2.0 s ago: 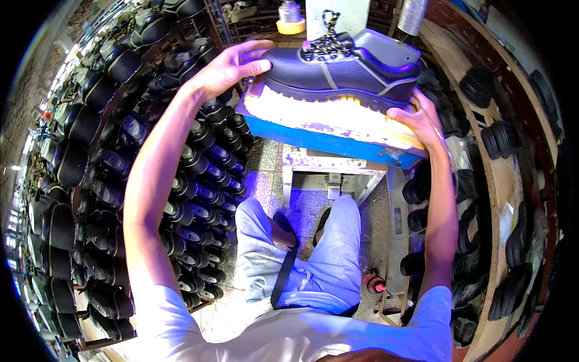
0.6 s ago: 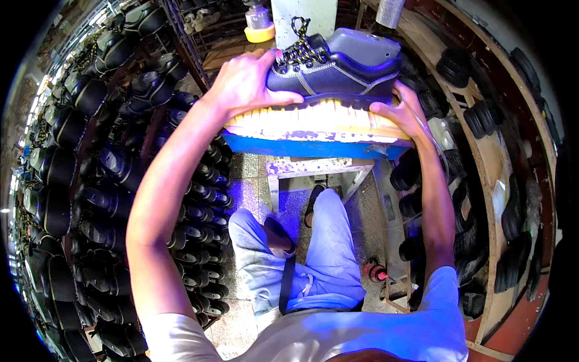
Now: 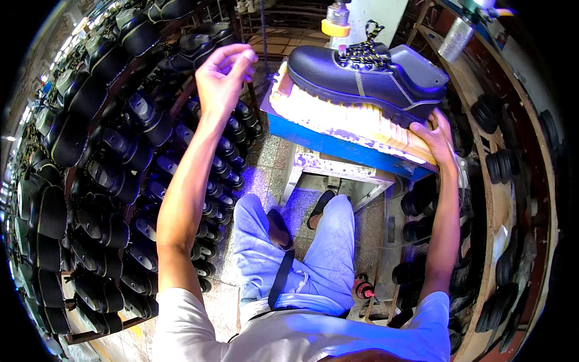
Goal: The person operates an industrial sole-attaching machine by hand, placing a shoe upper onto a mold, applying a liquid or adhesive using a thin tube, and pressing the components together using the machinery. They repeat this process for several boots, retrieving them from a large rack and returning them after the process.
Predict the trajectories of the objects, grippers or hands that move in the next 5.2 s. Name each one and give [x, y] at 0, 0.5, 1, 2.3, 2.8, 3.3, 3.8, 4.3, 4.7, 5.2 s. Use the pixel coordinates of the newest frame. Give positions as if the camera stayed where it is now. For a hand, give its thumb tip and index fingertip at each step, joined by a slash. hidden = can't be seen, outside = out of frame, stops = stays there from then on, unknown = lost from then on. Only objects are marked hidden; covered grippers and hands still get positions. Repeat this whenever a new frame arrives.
black laced shoe upper on a last: [366, 76] [369, 77] [370, 77] [372, 82] [398, 109] stops
blue-tipped applicator with thin clear tube: hidden hidden hidden hidden [431, 175] [419, 199] [377, 181] [350, 132] [407, 129] [396, 160]
blue turntable with yellow padded mold: [348, 134] [348, 134] [348, 134] [348, 134] [333, 154] [368, 174] [343, 162] [337, 137] [338, 125] [361, 168]
black rubber sole: [357, 101] [360, 102] [363, 102] [371, 108] [341, 110] stops
left hand: [257, 51]/[258, 45] [306, 69]/[311, 46] [304, 67]/[307, 45] [306, 66]/[310, 46] [357, 211]/[370, 200] [401, 233]/[416, 217] [372, 233]/[378, 220] [323, 168]/[300, 150] [302, 119]/[284, 101] [344, 178]/[344, 172]
right hand: [412, 127]/[417, 103] [410, 126]/[418, 101] [412, 119]/[419, 101] [440, 128]/[440, 110] [440, 190]/[430, 174] [442, 219]/[426, 204] [388, 207]/[386, 190] [359, 148]/[351, 134] [410, 143]/[408, 128] [400, 177]/[393, 162]

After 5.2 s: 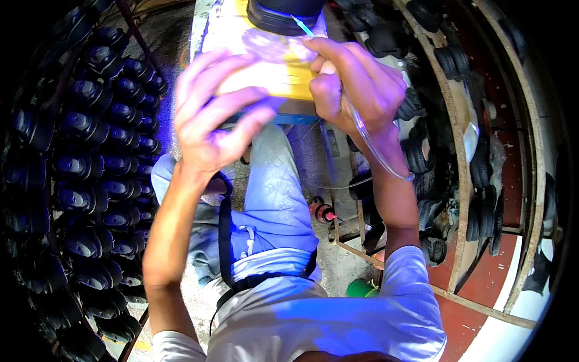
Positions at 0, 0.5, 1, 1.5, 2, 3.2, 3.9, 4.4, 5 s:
black laced shoe upper on a last: [286, 9] [286, 9] [286, 9] [286, 9] [286, 9] [117, 14] [82, 135] [35, 81] [42, 82]
blue-tipped applicator with thin clear tube: [313, 37] [274, 15] [354, 31] [397, 66] [380, 68] hidden [114, 69] [49, 51] [95, 54]
blue turntable with yellow padded mold: [271, 77] [253, 44] [261, 48] [233, 58] [244, 43] [255, 34] stops
black rubber sole: [282, 25] [282, 25] [282, 25] [282, 25] [282, 25] outside outside stops
left hand: [243, 88]/[240, 78] [134, 35]/[146, 22] [126, 26]/[141, 15] outside [133, 42]/[138, 30] [102, 81]/[99, 20] [90, 163]/[73, 90] [34, 107]/[22, 106] [38, 103]/[32, 101]
right hand: [327, 60]/[308, 41] [276, 22]/outside [357, 56]/[357, 37] [408, 89]/[405, 68] [385, 77]/[364, 51] [304, 14]/outside [100, 154]/[77, 106] [39, 79]/[41, 63] [80, 13]/outside

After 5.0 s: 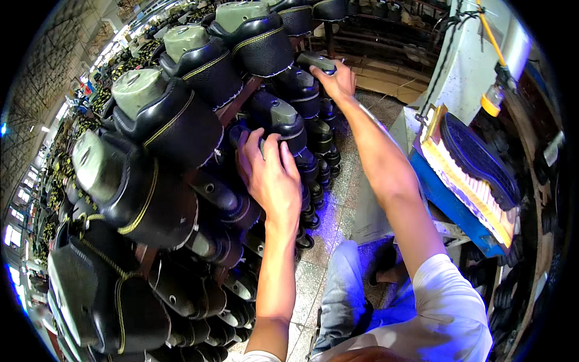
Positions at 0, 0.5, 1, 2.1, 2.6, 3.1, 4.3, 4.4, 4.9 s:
black laced shoe upper on a last: [315, 66] [381, 222] [444, 297] [483, 148] [473, 142] [473, 146] [472, 144] [472, 146] [480, 166]
blue-tipped applicator with thin clear tube: [372, 158] [430, 222] [504, 286] hidden hidden hidden hidden hidden [517, 251]
blue turntable with yellow padded mold: [463, 188] [463, 188] [463, 188] [463, 188] [463, 188] [463, 188] [463, 188] [463, 188] [439, 220]
black rubber sole: [479, 160] [479, 160] [479, 160] [473, 173] [459, 162] [466, 173] [467, 172] [469, 172] [498, 207]
left hand: [283, 145]/[274, 136] [347, 249]/[334, 210] [396, 282]/[414, 244] [466, 177]/[456, 131] [451, 153]/[446, 112] [439, 147]/[445, 111] [435, 140]/[432, 107] [434, 140]/[432, 107] [457, 264]/[471, 259]
right hand: [311, 69]/[325, 64] [385, 230]/[405, 217] [460, 326]/[486, 302] [496, 192]/[499, 164] [496, 190]/[500, 164] [497, 194]/[500, 163] [503, 187]/[500, 167] [507, 190]/[501, 166] [519, 264]/[516, 254]

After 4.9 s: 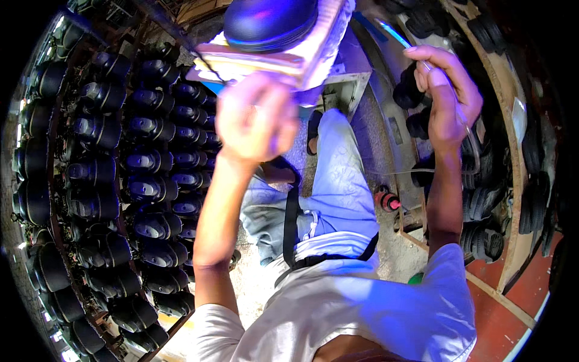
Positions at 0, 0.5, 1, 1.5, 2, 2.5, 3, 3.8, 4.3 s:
blue-tipped applicator with thin clear tube: [405, 44] [380, 55] [310, 54] [317, 25] [360, 4] [295, 18] [331, 2] [430, 39] [434, 46]
blue turntable with yellow padded mold: [271, 71] [315, 75] [275, 72] [291, 44] [285, 34] [278, 60] [305, 42] [287, 53] [293, 35]
left hand: [282, 103]/[285, 83] [388, 125]/[404, 102] [331, 111]/[316, 92] [231, 57]/[185, 54] [191, 30]/[166, 24] [218, 69]/[218, 58] [187, 49]/[193, 37] [192, 11]/[200, 4] [210, 78]/[206, 66]
right hand: [429, 65]/[408, 50] [418, 72]/[397, 60] [347, 73]/[322, 58] [305, 16]/[292, 6] [378, 19]/[363, 9] [314, 31]/[297, 21] [339, 20]/[335, 9] [438, 59]/[435, 50] [457, 54]/[428, 23]

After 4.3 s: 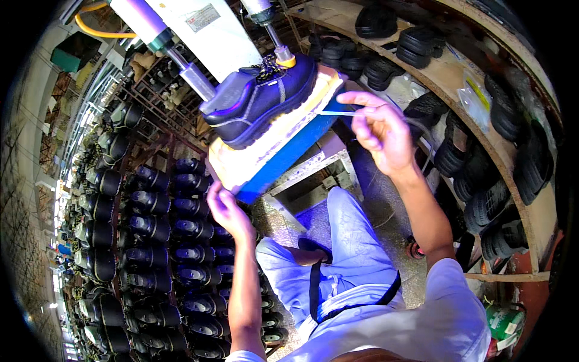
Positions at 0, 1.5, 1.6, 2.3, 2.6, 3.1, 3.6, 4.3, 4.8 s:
black laced shoe upper on a last: [258, 95] [159, 177] [154, 162] [138, 167] [138, 167] hidden hidden hidden hidden
black laced shoe upper on a last: hidden [103, 137] [103, 137] [121, 115] [121, 119] [119, 254] [207, 112] [246, 92] [239, 101]
blue-tipped applicator with thin clear tube: [348, 114] hidden [178, 141] [154, 109] [145, 95] [164, 166] [318, 82] [307, 73] hidden
black rubber sole: [270, 119] [270, 119] [270, 119] [270, 119] [270, 119] [270, 119] [271, 104] [262, 120] [257, 124]
left hand: [224, 190]/[219, 181] [150, 208]/[133, 197] [155, 213]/[143, 208] [161, 213]/[154, 212] [161, 213]/[154, 213] [186, 221]/[133, 197] [202, 157]/[165, 133] [230, 137]/[208, 116] [209, 130]/[205, 111]
right hand: [366, 108]/[339, 97] [169, 190]/[175, 162] [159, 168]/[167, 148] [122, 120]/[137, 96] [121, 120]/[134, 103] [183, 246]/[163, 183] [285, 120]/[297, 84] [297, 108]/[291, 82] [301, 105]/[299, 77]

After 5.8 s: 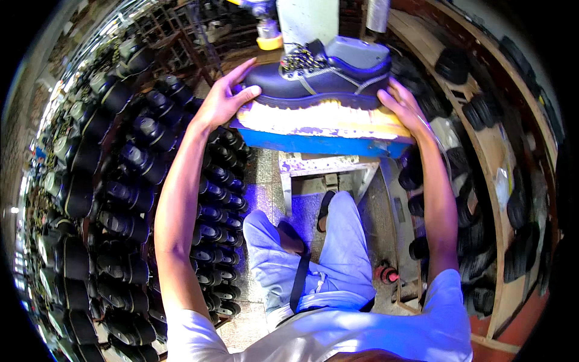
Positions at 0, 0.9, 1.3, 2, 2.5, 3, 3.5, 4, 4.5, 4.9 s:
black laced shoe upper on a last: [317, 72] [299, 93] [342, 89] stops
blue-tipped applicator with thin clear tube: hidden [411, 124] [383, 171] [349, 167] [313, 154] [363, 123] [359, 137] [331, 113] [380, 123] [408, 141]
blue turntable with yellow padded mold: [321, 129] [323, 141] [332, 165] [322, 165] [301, 150] [303, 129] [341, 157] [324, 134] [331, 134] [326, 139]
black rubber sole: [314, 100] [335, 114] stops
left hand: [258, 90]/[254, 63] [275, 136]/[268, 109] [375, 208]/[384, 197] [362, 215]/[369, 200] [304, 186]/[299, 178] [267, 132]/[230, 120] [321, 170]/[314, 153] [239, 136]/[245, 121] [236, 118]/[241, 107] [243, 91]/[250, 85]
right hand: [374, 95]/[379, 77] [427, 132]/[412, 113] [404, 184]/[393, 172] [366, 185]/[355, 175] [333, 172]/[319, 162] [359, 116]/[353, 108] [371, 151]/[361, 143] [340, 124]/[332, 115] [389, 137]/[381, 126] [418, 154]/[414, 145]

